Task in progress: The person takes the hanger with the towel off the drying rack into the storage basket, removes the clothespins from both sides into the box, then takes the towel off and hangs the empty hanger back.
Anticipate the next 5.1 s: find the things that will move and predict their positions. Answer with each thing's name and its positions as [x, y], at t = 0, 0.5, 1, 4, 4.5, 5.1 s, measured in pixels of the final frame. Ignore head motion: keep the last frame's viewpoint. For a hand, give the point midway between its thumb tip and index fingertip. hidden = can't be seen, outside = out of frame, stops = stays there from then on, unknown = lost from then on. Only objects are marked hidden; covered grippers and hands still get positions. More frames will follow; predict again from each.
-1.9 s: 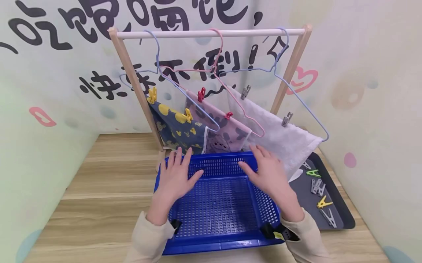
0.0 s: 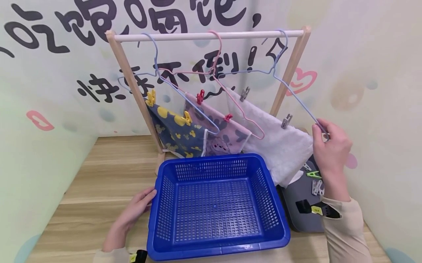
light blue wire hanger: [273, 72] [273, 72] [274, 72] hidden hidden [277, 40]
white towel: [276, 143] [274, 143] [274, 144] hidden hidden [248, 156]
gray clothespin: [286, 121] [285, 122] [287, 122] hidden hidden [317, 111]
gray clothespin: [245, 94] [243, 94] [245, 95] hidden hidden [214, 107]

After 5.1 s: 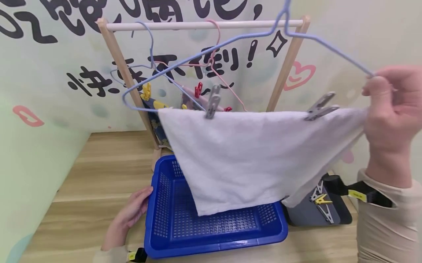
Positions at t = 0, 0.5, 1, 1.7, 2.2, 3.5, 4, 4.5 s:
light blue wire hanger: [281, 31] [215, 66] [195, 96] [202, 125] [201, 144] [202, 150] [202, 154] [203, 156]
white towel: [254, 157] [213, 170] [208, 177] [210, 189] [211, 195] stops
gray clothespin: [321, 107] [262, 122] [242, 135] [238, 159] [239, 174] [239, 183] [240, 186] [240, 187]
gray clothespin: [213, 102] [170, 123] [167, 137] [177, 157] [179, 179] [180, 189] [181, 192] [181, 193]
left hand: [155, 189] [155, 189] [157, 187] [156, 188] [154, 188] [144, 183] [145, 187] [145, 186]
right hand: [370, 77] [296, 97] [267, 116] [260, 145] [257, 157] [254, 165] [255, 169] [241, 181]

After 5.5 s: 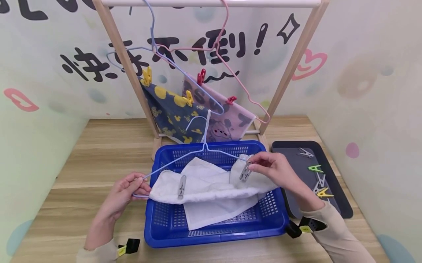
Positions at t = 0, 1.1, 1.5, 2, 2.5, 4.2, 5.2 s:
gray clothespin: [245, 172] [293, 175] [291, 180] stops
right hand: [249, 165] [289, 166] [287, 172] [287, 175] [286, 175] [192, 175] [181, 182]

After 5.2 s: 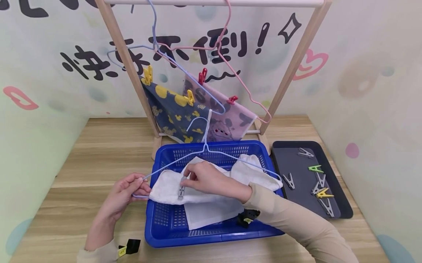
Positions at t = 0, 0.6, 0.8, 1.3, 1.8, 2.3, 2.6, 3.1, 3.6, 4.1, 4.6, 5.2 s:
light blue wire hanger: [206, 149] [205, 149] [205, 150] [205, 149] [205, 149] [205, 149] [205, 150] [205, 150] [205, 150] [204, 150] [202, 143] [201, 135]
white towel: [210, 200] [210, 200] [209, 198] [211, 192] [213, 191] [213, 192] [213, 191] stops
gray clothespin: [182, 188] [182, 187] [187, 180] [220, 162] [273, 145] [294, 154] [296, 163] [297, 168] stops
right hand: [182, 182] [183, 180] [187, 174] [222, 160] [271, 141] [291, 149] [293, 156] [293, 164] [291, 166] [290, 158] [279, 173] [271, 178]

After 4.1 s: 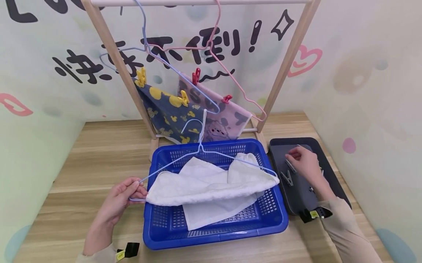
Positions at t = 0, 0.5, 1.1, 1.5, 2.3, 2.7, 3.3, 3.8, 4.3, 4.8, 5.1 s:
light blue wire hanger: [200, 150] [198, 143] [196, 135] [192, 131] [181, 130] [169, 129] [159, 133] [151, 133] [142, 136] [141, 139] [135, 141]
white towel: [210, 191] [210, 189] [209, 188] [210, 188] [211, 187] [211, 187] [213, 186] [216, 183] [222, 182] [231, 181] [234, 179]
left hand: [142, 183] [138, 181] [131, 175] [128, 173] [117, 173] [103, 176] [96, 178] [86, 182] [80, 188] [78, 191] [73, 191]
right hand: [287, 156] [276, 171] [268, 177] [268, 175] [265, 204] [267, 204] [269, 200] [284, 194] [296, 183] [304, 175] [307, 171]

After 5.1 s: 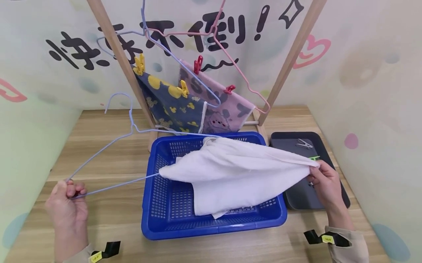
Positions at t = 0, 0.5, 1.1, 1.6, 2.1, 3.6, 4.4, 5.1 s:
light blue wire hanger: [134, 131] [127, 133] [121, 133] [113, 134] [85, 132] [155, 129] [197, 140] [234, 114]
white towel: [234, 174] [236, 173] [239, 171] [242, 169] [238, 164] [222, 180] stops
left hand: [70, 182] [61, 184] [55, 187] [45, 192] [25, 200] [82, 174] [118, 171] [132, 166]
right hand: [309, 167] [309, 163] [314, 159] [315, 159] unknown

